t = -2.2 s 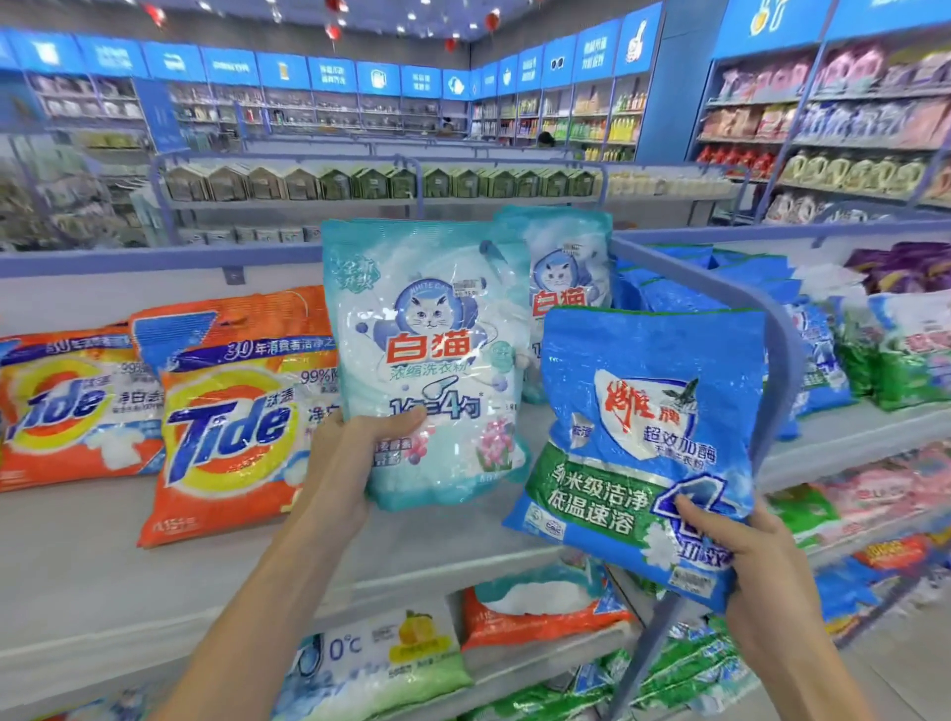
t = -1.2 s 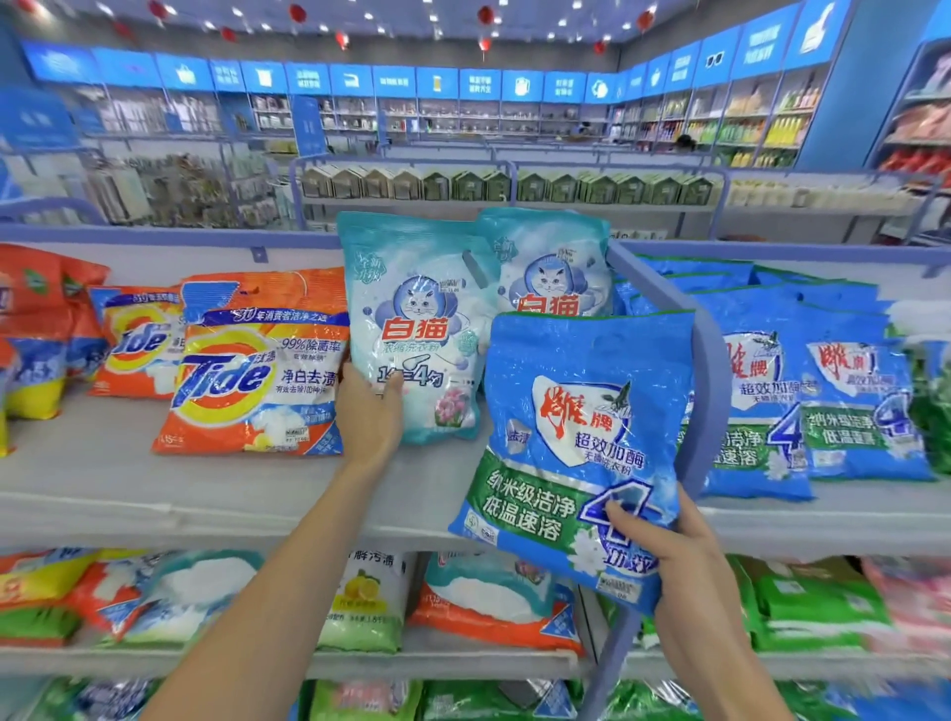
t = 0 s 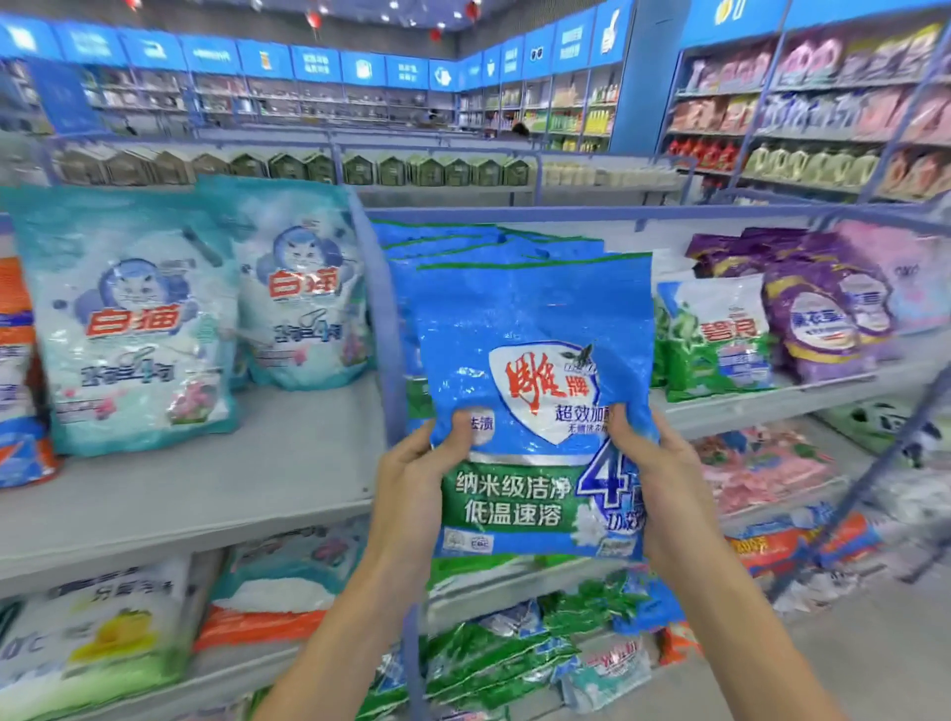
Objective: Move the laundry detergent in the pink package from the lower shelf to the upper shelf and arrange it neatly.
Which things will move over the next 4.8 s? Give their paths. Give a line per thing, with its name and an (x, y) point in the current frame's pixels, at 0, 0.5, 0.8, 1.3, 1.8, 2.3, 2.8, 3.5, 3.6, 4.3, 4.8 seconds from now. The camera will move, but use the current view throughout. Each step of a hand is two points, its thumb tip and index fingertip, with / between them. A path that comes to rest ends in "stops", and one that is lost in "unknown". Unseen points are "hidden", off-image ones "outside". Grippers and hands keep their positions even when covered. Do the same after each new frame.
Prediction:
blue Diao detergent bag: (538, 409) (603, 327) (594, 344) (605, 335) (597, 342) stops
teal White Cat detergent pouch: (290, 572) (290, 572) (290, 572) (290, 572) (290, 572) (290, 572) (303, 548) (292, 582) (287, 597) outside outside
left hand: (492, 418)/(504, 419) (583, 327)/(587, 333) (582, 334)/(550, 343) (578, 378)/(561, 364) (485, 566)/(467, 527) outside/(308, 703) (241, 569)/(222, 587) (255, 636)/(260, 605) (261, 643)/(265, 615) outside outside
right hand: (617, 406)/(610, 394) (652, 314)/(648, 309) (651, 324)/(647, 325) (644, 373)/(661, 344) (569, 537)/(579, 492) (444, 693)/(452, 637) (329, 551)/(346, 555) (321, 620)/(326, 589) (322, 649)/(321, 603) outside outside/(218, 719)

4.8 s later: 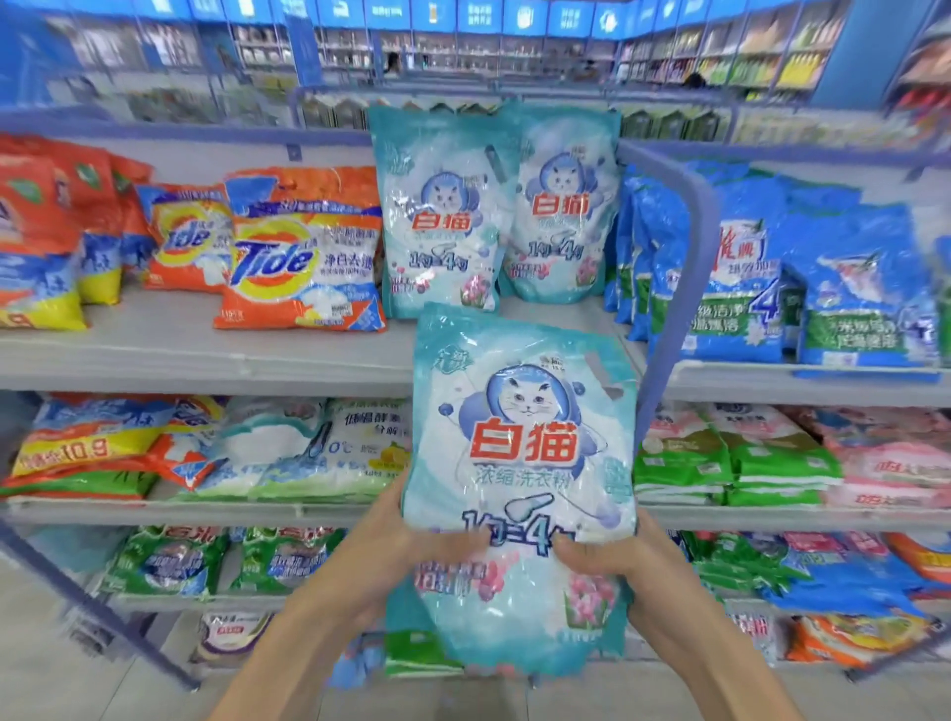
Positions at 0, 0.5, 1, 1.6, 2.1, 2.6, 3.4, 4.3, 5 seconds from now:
teal White Cat detergent pouch: (441, 216) (441, 216) (441, 216) (441, 216) (431, 245) (433, 233) (432, 224) stops
teal White Cat detergent pouch: (520, 483) (552, 272) (550, 231) (554, 233) (561, 232) (564, 234) (558, 238) stops
left hand: (494, 549)/(484, 483) (506, 257)/(511, 258) (524, 221)/(518, 209) (507, 226)/(499, 184) (468, 329)/(426, 239) (445, 317)/(421, 233) (381, 398)/(367, 357) (156, 516)/(151, 490) (235, 415)/(230, 429)
right hand: (556, 564)/(554, 492) (586, 336)/(591, 291) (586, 250)/(602, 225) (572, 243)/(614, 249) (483, 306)/(515, 229) (501, 288)/(513, 236) (471, 409)/(484, 377) (272, 483)/(314, 459) (273, 407)/(305, 419)

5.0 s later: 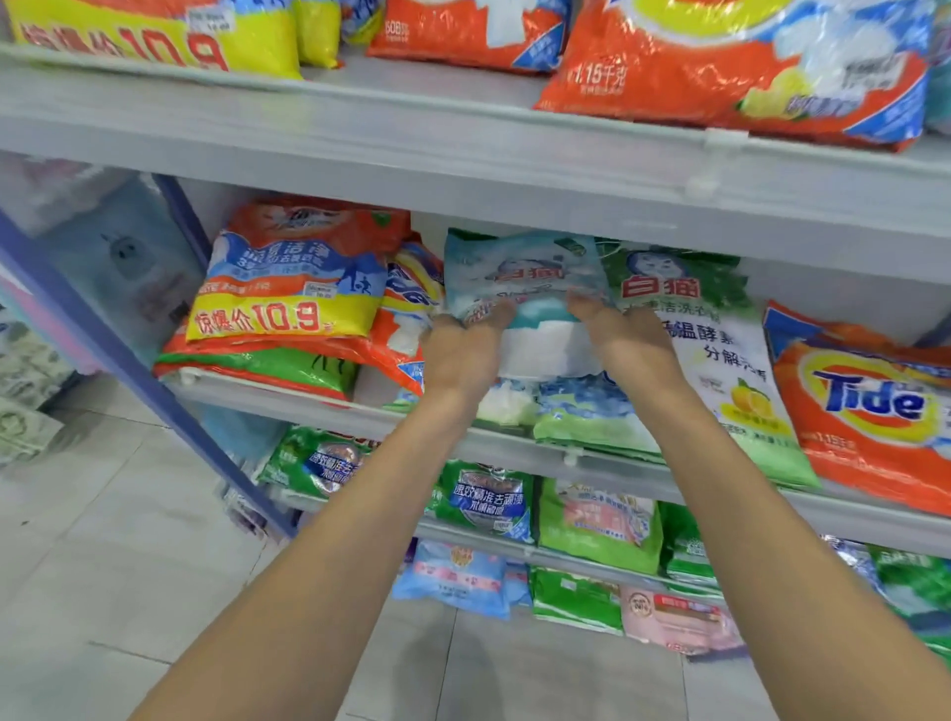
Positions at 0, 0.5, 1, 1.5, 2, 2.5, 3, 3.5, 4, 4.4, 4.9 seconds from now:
teal White Cat detergent pouch: (528, 302) (512, 365) (583, 496) outside outside outside outside outside outside outside outside
left hand: (518, 295)/(481, 317) (520, 438)/(519, 407) outside/(570, 628) unknown
right hand: (571, 290)/(598, 318) (573, 436)/(565, 384) outside/(640, 619) unknown

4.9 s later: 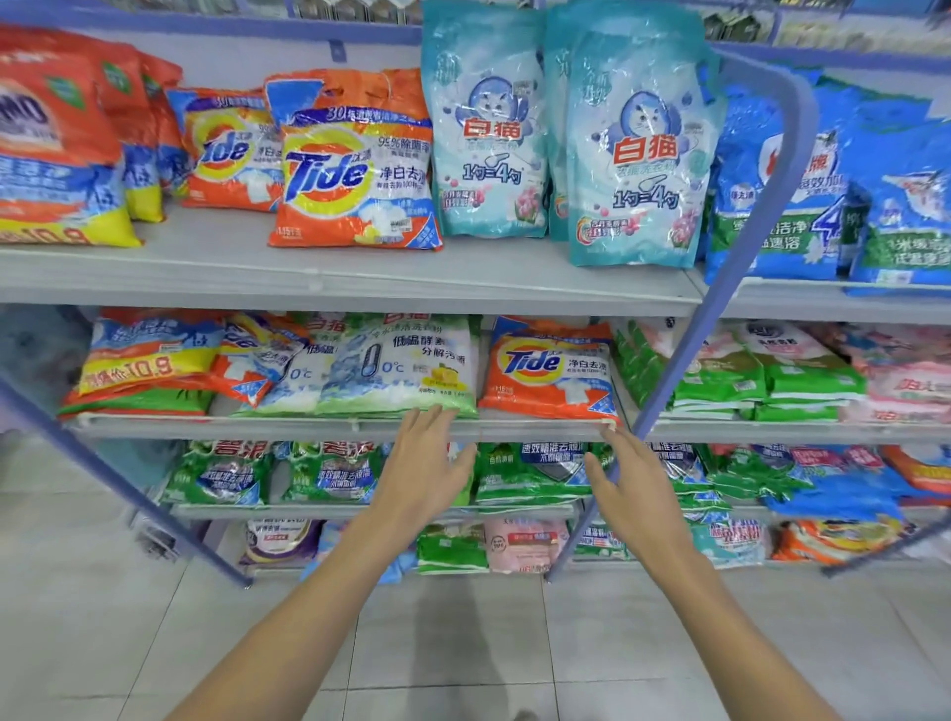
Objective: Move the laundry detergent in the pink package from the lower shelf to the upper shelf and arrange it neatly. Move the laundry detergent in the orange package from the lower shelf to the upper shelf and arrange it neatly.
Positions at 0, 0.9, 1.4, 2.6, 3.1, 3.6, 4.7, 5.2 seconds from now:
large orange Tide detergent bag: (550, 369) (552, 368) (550, 369) (434, 404) (366, 329) (371, 155) (398, 203) (400, 199)
left hand: (472, 441)/(452, 404) (531, 379)/(507, 373) (531, 371)/(524, 367) (361, 405)/(359, 374) (231, 294)/(259, 296) (257, 126)/(261, 118) (286, 197)/(281, 194) (253, 259)/(259, 253)
right hand: (586, 456)/(601, 429) (577, 381)/(604, 385) (575, 377)/(582, 380) (477, 404)/(467, 393) (375, 327)/(385, 304) (388, 135)/(399, 118) (401, 211)/(449, 190) (361, 280)/(402, 250)

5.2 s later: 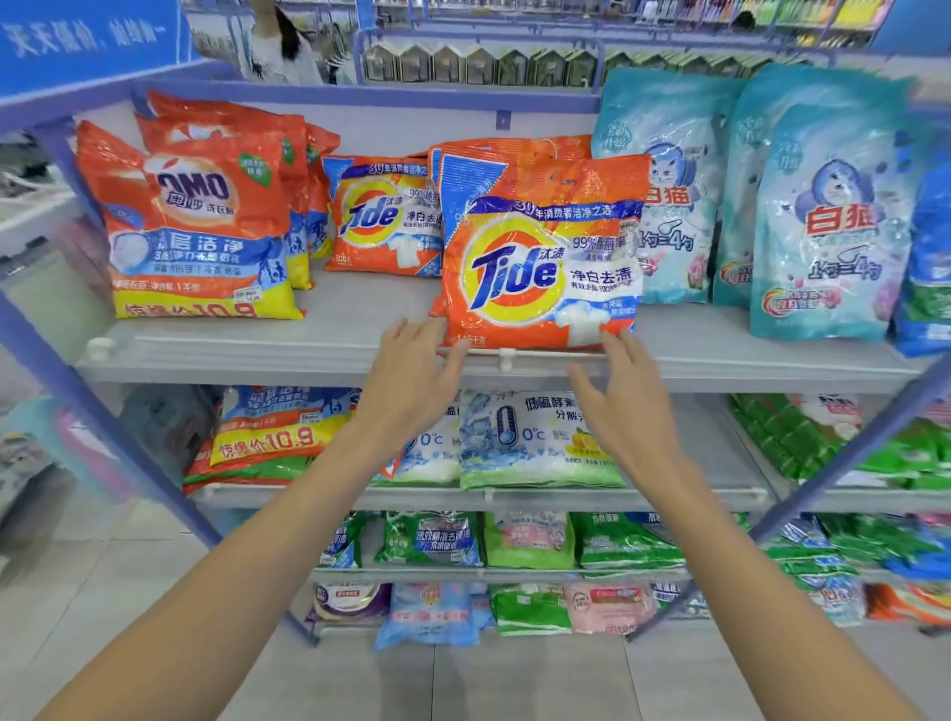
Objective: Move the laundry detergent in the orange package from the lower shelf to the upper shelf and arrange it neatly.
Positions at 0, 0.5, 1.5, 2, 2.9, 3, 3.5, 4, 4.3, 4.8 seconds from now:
orange OMO detergent bag: (279, 427) (279, 427) (267, 420) (270, 432) (209, 520) (200, 531) (179, 420) (169, 173) (198, 233) (181, 250)
left hand: (462, 345)/(452, 334) (403, 488)/(381, 457) (245, 427)/(231, 428) (256, 441)/(257, 444) (167, 565)/(159, 510) (150, 574)/(139, 511) (91, 443)/(74, 384) (127, 218)/(98, 178) (149, 275)/(119, 232) (90, 203)/(124, 222)
right hand: (575, 366)/(606, 331) (518, 473)/(540, 424) (305, 415)/(343, 417) (278, 427)/(316, 420) (260, 520)/(264, 508) (263, 490)/(256, 502) (234, 408)/(244, 401) (214, 197)/(193, 176) (233, 264)/(221, 246) (201, 253)/(211, 207)

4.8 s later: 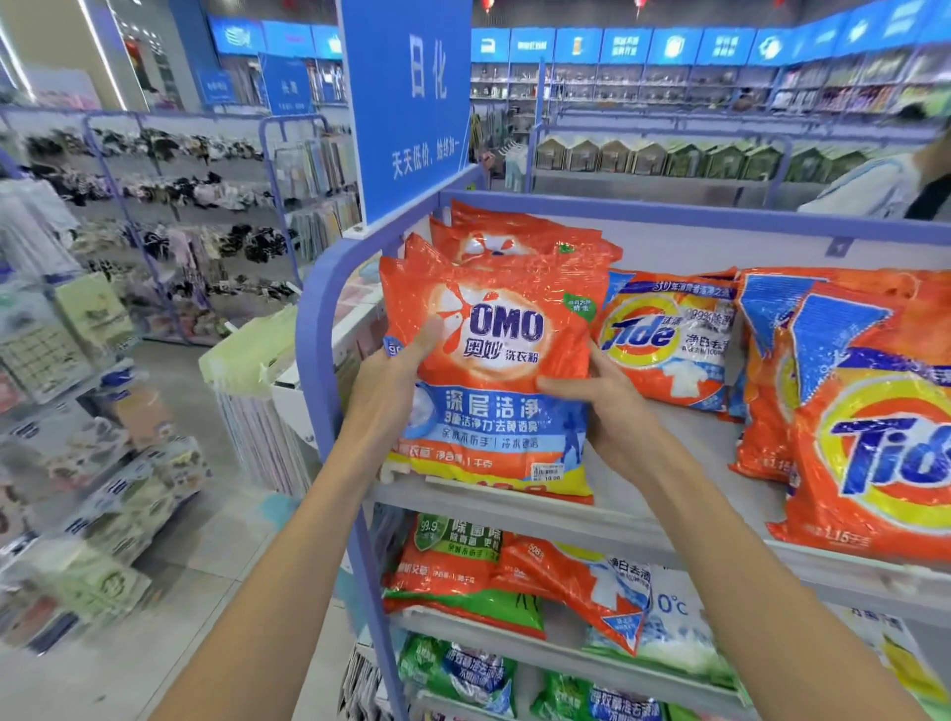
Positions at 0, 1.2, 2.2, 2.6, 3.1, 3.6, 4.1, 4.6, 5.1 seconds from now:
orange OMO detergent bag: (493, 372) (484, 369) (467, 417) stops
small orange Tide detergent bag: (580, 584) (580, 584) (580, 584) (580, 584) (609, 584) (607, 589) (610, 623) outside outside
small orange Tide detergent bag: hidden hidden (551, 543) (551, 543) (548, 536) (538, 561) (537, 612) (550, 719) outside
left hand: (441, 326)/(449, 339) (437, 346)/(403, 328) (530, 692)/(496, 628) (535, 603)/(510, 576) (531, 532)/(525, 539) (559, 556)/(529, 548) (560, 616)/(557, 604) (563, 692)/(568, 679) outside/(606, 693)
right hand: (530, 385)/(539, 332) (540, 385)/(554, 361) outside/(705, 669) (655, 616)/(676, 609) (598, 576)/(634, 589) (605, 596)/(626, 583) (605, 635)/(611, 610) outside/(677, 683) outside

